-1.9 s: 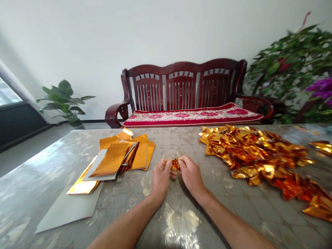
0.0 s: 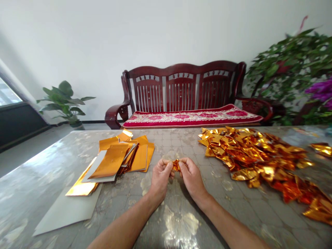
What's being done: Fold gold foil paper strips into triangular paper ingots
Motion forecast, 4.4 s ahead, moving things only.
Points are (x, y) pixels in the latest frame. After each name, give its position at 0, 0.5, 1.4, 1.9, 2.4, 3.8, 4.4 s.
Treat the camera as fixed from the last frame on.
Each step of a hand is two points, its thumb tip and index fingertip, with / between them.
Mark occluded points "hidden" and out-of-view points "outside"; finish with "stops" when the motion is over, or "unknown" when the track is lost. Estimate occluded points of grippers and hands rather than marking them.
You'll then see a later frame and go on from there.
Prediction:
left hand: (175, 161)/(171, 166) (176, 163)/(173, 169) (173, 160)/(170, 165) (170, 161)/(169, 164) (168, 166)/(168, 164) (169, 163)/(170, 167) (170, 160)/(171, 167)

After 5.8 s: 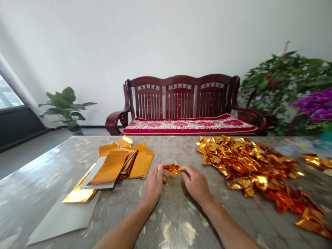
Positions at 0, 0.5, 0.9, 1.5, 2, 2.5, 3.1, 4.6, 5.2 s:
folded gold foil ingot: (173, 169) (173, 172) (175, 175) (177, 171) (176, 170) (176, 174) (176, 175) (167, 168) (170, 169)
left hand: (162, 165)/(168, 170) (164, 164)/(169, 166) (169, 167)/(170, 165) (171, 168)/(168, 174) (173, 173)/(172, 176) (173, 172)/(174, 174) (173, 174)/(173, 177) (163, 163)/(162, 167) (159, 164)/(161, 163)
right hand: (185, 172)/(179, 171) (184, 174)/(182, 174) (186, 175)/(183, 175) (188, 168)/(186, 164) (176, 173)/(175, 173) (178, 170)/(176, 172) (177, 173)/(175, 172) (181, 170)/(176, 161) (181, 171)/(176, 171)

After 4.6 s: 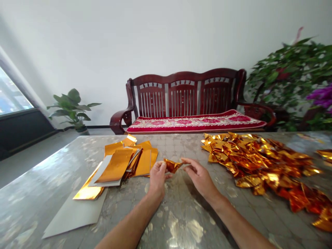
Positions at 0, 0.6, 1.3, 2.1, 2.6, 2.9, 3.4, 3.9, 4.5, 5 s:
folded gold foil ingot: (172, 166) (175, 167) (177, 170) (179, 173) (179, 173) (180, 173) (179, 173) (180, 169) (182, 167) (182, 171)
left hand: (168, 161)/(167, 165) (163, 162)/(166, 161) (175, 168)/(175, 171) (176, 170)/(177, 169) (177, 170)/(177, 169) (177, 170)/(178, 171) (175, 170)/(176, 172) (173, 167)/(174, 166) (175, 170)/(177, 171) (174, 170)/(179, 172)
right hand: (186, 168)/(181, 159) (187, 169)/(182, 169) (186, 168)/(181, 166) (182, 169)/(180, 169) (183, 171)/(181, 173) (183, 170)/(181, 172) (184, 172)/(180, 173) (186, 169)/(184, 168) (188, 166)/(187, 165) (187, 169)/(184, 171)

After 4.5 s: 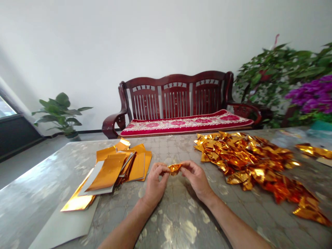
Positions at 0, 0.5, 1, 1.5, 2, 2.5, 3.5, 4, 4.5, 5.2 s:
folded gold foil ingot: (175, 168) (175, 172) (172, 173) (172, 174) (173, 176) (172, 173) hidden hidden hidden hidden
left hand: (168, 172)/(170, 173) (167, 172)/(172, 174) (167, 172)/(170, 171) (169, 172)/(170, 173) (171, 173)/(172, 175) (167, 171)/(167, 166) (170, 175)/(172, 175) (169, 176)/(174, 174) (131, 160)/(134, 159) (142, 171)/(142, 171)
right hand: (181, 167)/(180, 166) (180, 170)/(177, 172) (179, 171)/(176, 172) (176, 170)/(174, 172) (177, 172)/(174, 175) (182, 172)/(175, 166) unknown

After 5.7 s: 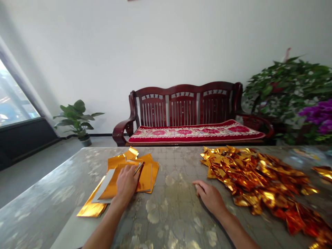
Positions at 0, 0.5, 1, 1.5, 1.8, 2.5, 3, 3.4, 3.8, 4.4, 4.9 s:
gold foil sheet with white back: (115, 182) (121, 177) (118, 184) (176, 188) (182, 193) (189, 179) (187, 183) (185, 183) stops
left hand: (138, 171)/(138, 167) (126, 175)/(121, 174) (138, 173)/(140, 175) (183, 196)/(186, 197) (171, 188)/(171, 183) (167, 187)/(164, 174) (178, 195)/(183, 195) (178, 194)/(179, 199) (177, 193)/(174, 198) stops
right hand: (197, 184)/(192, 184) (198, 185)/(192, 185) (198, 185)/(192, 185) (185, 192)/(182, 192) (192, 186)/(191, 191) (200, 188)/(195, 189) (194, 194)/(189, 195) (192, 196)/(193, 202) (194, 193)/(196, 198) stops

